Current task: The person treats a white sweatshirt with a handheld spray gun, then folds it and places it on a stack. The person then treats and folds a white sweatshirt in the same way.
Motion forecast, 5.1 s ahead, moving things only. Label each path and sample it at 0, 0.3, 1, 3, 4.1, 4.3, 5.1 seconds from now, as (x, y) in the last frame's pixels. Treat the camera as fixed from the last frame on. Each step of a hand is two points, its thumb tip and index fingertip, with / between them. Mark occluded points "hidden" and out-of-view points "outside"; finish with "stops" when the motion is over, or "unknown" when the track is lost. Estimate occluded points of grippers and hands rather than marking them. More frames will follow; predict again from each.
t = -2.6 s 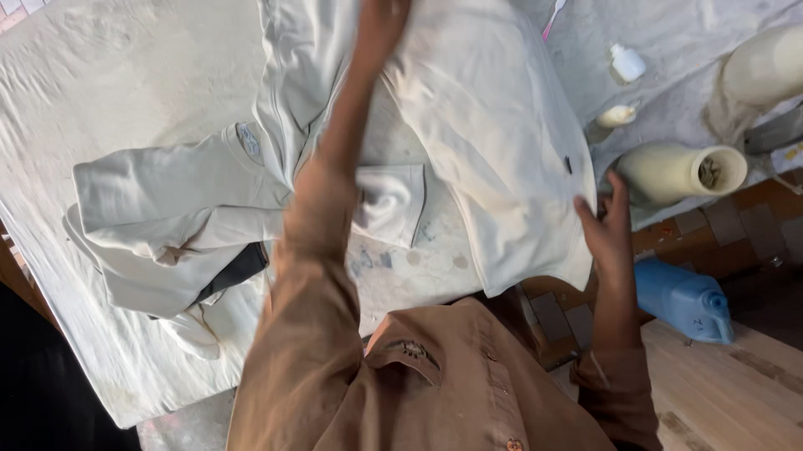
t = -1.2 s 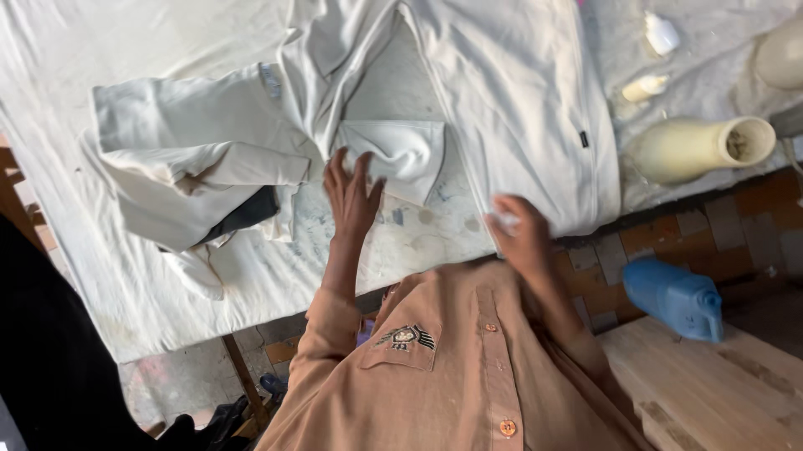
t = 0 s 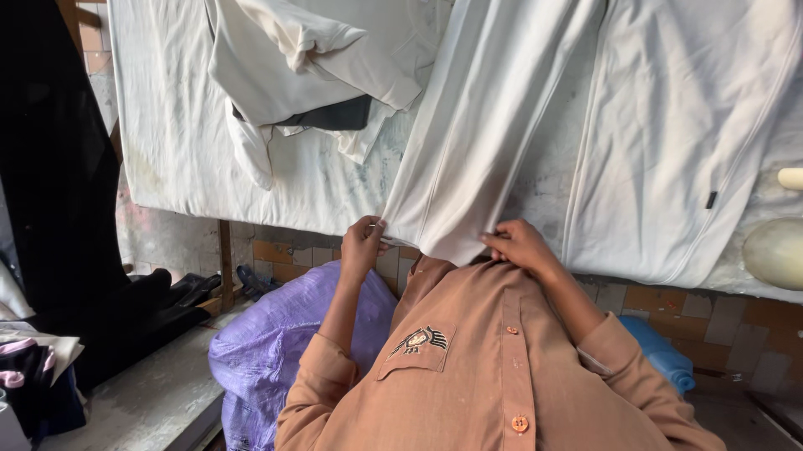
white sweatpants: (565, 88) (576, 86) (609, 66) (467, 94) (649, 125) (716, 114) (665, 5)
left hand: (380, 223)/(378, 220) (420, 240)/(426, 226) (440, 258)/(447, 232) (453, 62)/(453, 46) unknown
right hand: (481, 235)/(490, 247) (487, 240)/(497, 252) (622, 240)/(638, 239) (451, 227)/(494, 227) (683, 318)/(667, 308) (666, 313)/(649, 300) outside

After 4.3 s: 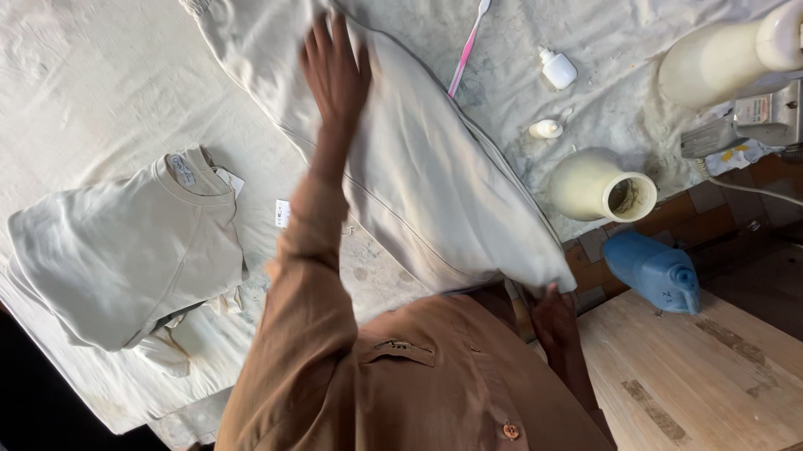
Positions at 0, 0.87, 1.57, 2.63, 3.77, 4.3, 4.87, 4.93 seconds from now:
white sweatpants: (408, 157) (282, 146) (364, 158) (469, 87) outside outside stops
left hand: (371, 37)/(344, 3) (309, 146)/(335, 129) (392, 257)/(346, 235) (323, 122)/(360, 80) (308, 232)/(292, 220) (164, 258)/(104, 288) (118, 301)/(110, 309) (119, 301)/(114, 308)
right hand: (557, 272)/(547, 262) outside (461, 201)/(487, 149) unknown

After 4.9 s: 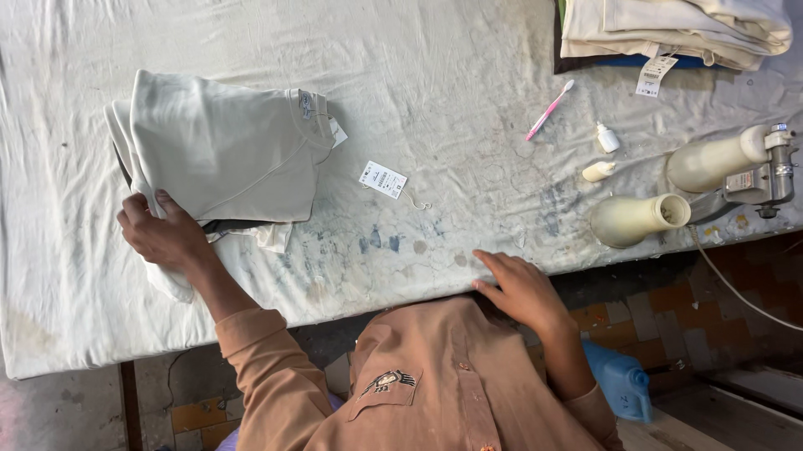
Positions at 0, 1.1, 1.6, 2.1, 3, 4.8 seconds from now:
white sweatshirt: (220, 150) (231, 151) (256, 116) (416, 131) (438, 153) (423, 159)
left hand: (160, 198)/(150, 203) (201, 213)/(197, 183) (195, 120)/(182, 125) (302, 27)/(292, 49) (277, 43)/(254, 37) (451, 111)/(442, 94)
right hand: (475, 285)/(478, 252) (348, 259)/(336, 213) (319, 26)/(321, 9) (503, 138)/(535, 75) outside (420, 184)/(423, 181)

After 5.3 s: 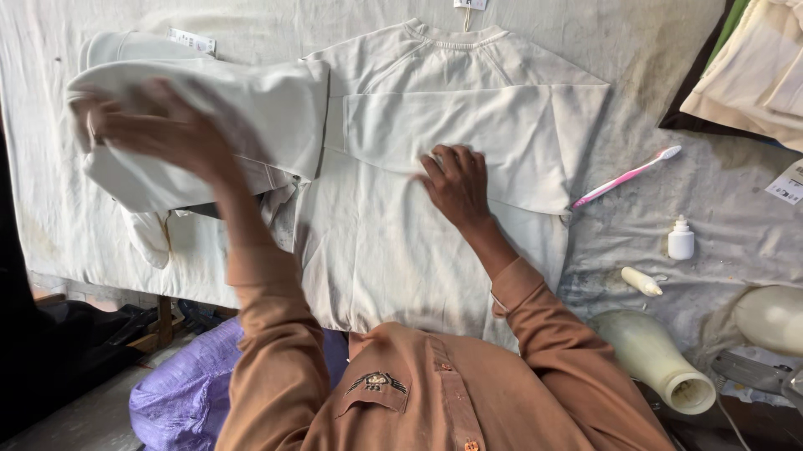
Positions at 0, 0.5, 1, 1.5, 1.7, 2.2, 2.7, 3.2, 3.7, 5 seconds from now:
white sweatshirt: (433, 182) (443, 182) (447, 169) (444, 214) (446, 214) (424, 209) (437, 183) (428, 192) (430, 188) (404, 205)
left hand: (154, 84)/(92, 98) (349, 125)/(331, 95) (398, 193)/(371, 155) (318, 316)/(297, 297) (306, 308)/(307, 312) (322, 257)/(315, 245) (479, 239)/(485, 218) (613, 202)/(628, 163) (616, 203)/(628, 165) (293, 166)/(355, 139)
right hand: (414, 175)/(423, 157) outside (509, 189)/(549, 160) (534, 338)/(567, 334) (557, 336)/(561, 340) (598, 250)/(614, 258) (790, 120)/(790, 116) (751, 155)/outside outside (522, 186)/(544, 132)

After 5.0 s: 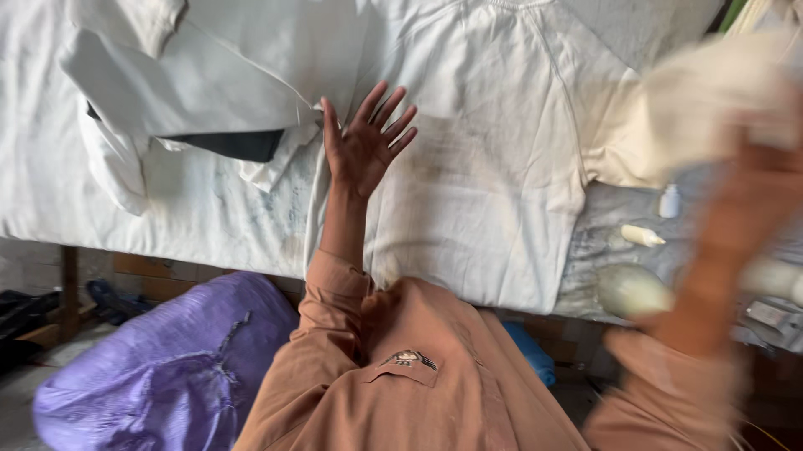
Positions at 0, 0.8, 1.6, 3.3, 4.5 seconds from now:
white sweatshirt: (470, 144) (464, 149) hidden (460, 162) (452, 205)
left hand: (322, 102)/(386, 82) (334, 68)/(314, 43) unknown
right hand: (650, 107)/(686, 53) (499, 275)/(504, 255) (494, 232)/(491, 209) (583, 187)/(609, 178) (548, 311)/(561, 307)

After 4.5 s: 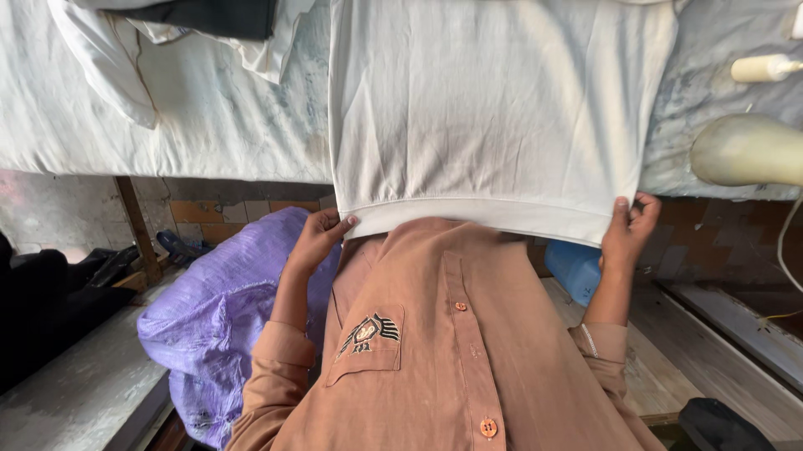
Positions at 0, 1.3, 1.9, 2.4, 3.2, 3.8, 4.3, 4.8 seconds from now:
white sweatshirt: (496, 81) outside outside (510, 59) stops
right hand: (620, 196)/(637, 189) outside (688, 124)/(705, 112) (613, 205)/(605, 202) (572, 117)/(617, 73) (520, 128)/(569, 78) (529, 136)/(585, 89) (459, 104)/(477, 71)

